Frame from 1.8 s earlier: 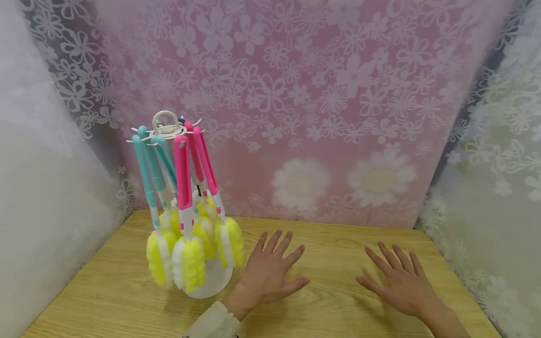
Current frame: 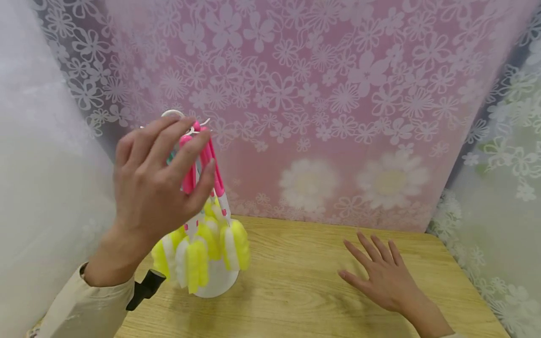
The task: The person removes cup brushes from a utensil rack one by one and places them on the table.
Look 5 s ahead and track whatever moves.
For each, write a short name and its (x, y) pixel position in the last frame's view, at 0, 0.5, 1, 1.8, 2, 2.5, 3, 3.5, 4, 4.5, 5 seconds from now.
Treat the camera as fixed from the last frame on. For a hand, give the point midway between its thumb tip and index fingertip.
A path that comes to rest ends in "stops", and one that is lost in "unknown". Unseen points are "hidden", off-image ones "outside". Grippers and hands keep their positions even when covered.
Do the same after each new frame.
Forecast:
pink-handled yellow sponge brush: (223, 201) (223, 201) (223, 201) (223, 201) (223, 201) (223, 195) (225, 190) (269, 203) (278, 246) (266, 262) (262, 266)
left hand: (213, 146) (193, 137) (199, 136) (196, 134) stops
right hand: (348, 256) (348, 258) (342, 257) (264, 217) (245, 206) (223, 188) (227, 185) (274, 193) (284, 231) (275, 249) (273, 256)

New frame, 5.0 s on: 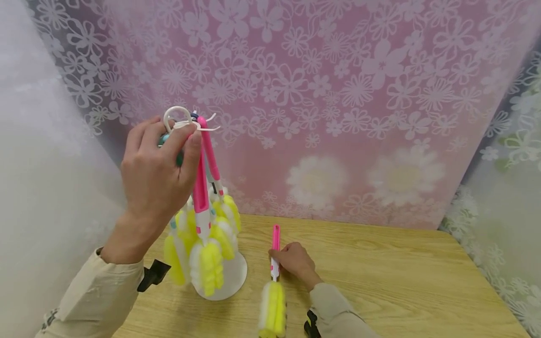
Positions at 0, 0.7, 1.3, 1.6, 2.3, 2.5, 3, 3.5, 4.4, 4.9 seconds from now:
pink-handled yellow sponge brush: (275, 272) (268, 274) (275, 289) stops
pink-handled yellow sponge brush: (219, 187) (219, 187) (219, 187) (219, 187) (219, 187) (219, 187) (219, 187) (219, 187) (222, 198) (221, 198)
left hand: (200, 131) (200, 132) (200, 132) (202, 133) (201, 134) (201, 134) (191, 139) (183, 139) (175, 136) (187, 137)
right hand: (282, 257) (284, 255) (276, 232) (249, 229) (221, 228) (228, 225) (241, 222) (237, 218) (223, 198) (225, 199)

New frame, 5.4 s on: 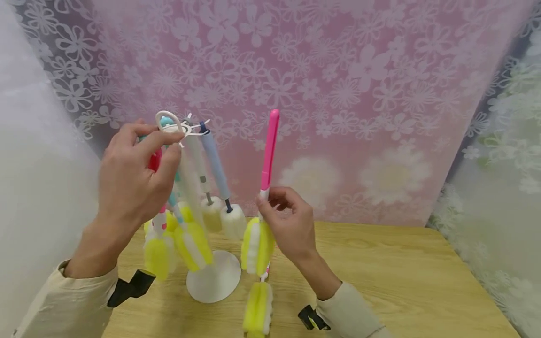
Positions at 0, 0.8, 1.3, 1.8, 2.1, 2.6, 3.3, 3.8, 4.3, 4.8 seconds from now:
pink-handled yellow sponge brush: (264, 197) (298, 261) (288, 266) (284, 267) (287, 271) stops
blue-handled white sponge brush: (223, 189) (223, 189) (223, 189) (223, 189) (223, 189) (223, 189) (223, 197) (246, 199) (320, 234) (316, 268)
right hand: (266, 199) (304, 255) (293, 263) (292, 264) (296, 251) (269, 210) (225, 193) (250, 191) (321, 219) (319, 251)

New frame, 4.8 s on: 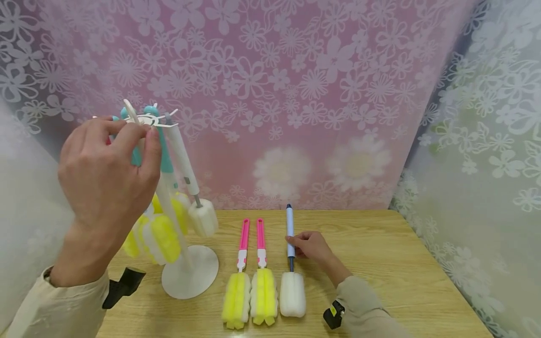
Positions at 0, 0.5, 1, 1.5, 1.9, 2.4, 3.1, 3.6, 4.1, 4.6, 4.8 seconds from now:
white-handled white sponge brush: (189, 182) (189, 182) (189, 182) (189, 182) (189, 182) (189, 182) (189, 182) (190, 192) (203, 191) (281, 195) (312, 210)
left hand: (153, 131) (152, 131) (151, 131) (145, 133) (144, 135) (145, 128) (144, 135) (160, 133) (164, 129) (160, 129) (157, 131)
right hand: (293, 241) (290, 250) (290, 251) (296, 248) (300, 244) (285, 232) (230, 207) (194, 193) (210, 191) (286, 188) (313, 199)

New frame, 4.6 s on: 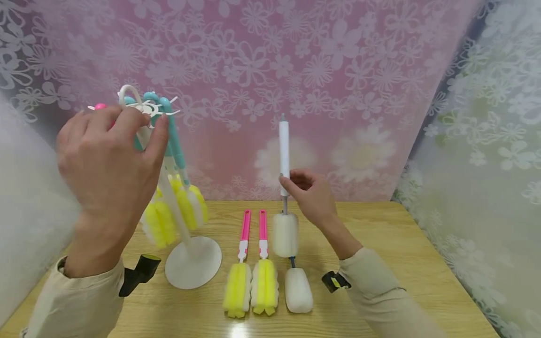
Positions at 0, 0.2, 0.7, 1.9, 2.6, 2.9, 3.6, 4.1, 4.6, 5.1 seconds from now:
white-handled white sponge brush: (285, 188) (316, 204) (321, 236) (313, 255) stops
teal-handled yellow sponge brush: (183, 174) (183, 174) (183, 174) (183, 174) (183, 174) (183, 174) (183, 174) (187, 182) (186, 184) (200, 181)
left hand: (157, 118) (154, 120) (153, 119) (152, 123) (148, 127) (135, 129) (144, 123) (161, 119) stops
right hand: (288, 180) (316, 192) (322, 224) (311, 245) (312, 244) (314, 230) (247, 205) (197, 172) (187, 173) (201, 171)

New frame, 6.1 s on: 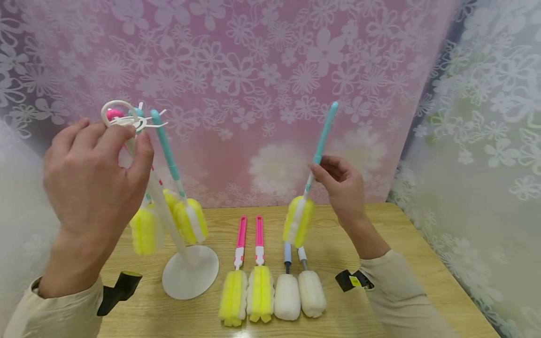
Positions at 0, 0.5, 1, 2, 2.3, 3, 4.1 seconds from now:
teal-handled yellow sponge brush: (312, 176) (334, 201) (337, 229) (322, 253) stops
left hand: (142, 132) (140, 134) (139, 133) (139, 133) (140, 133) (138, 132) (125, 136)
right hand: (320, 165) (341, 187) (340, 210) (323, 241) (321, 242) (318, 242) (294, 213)

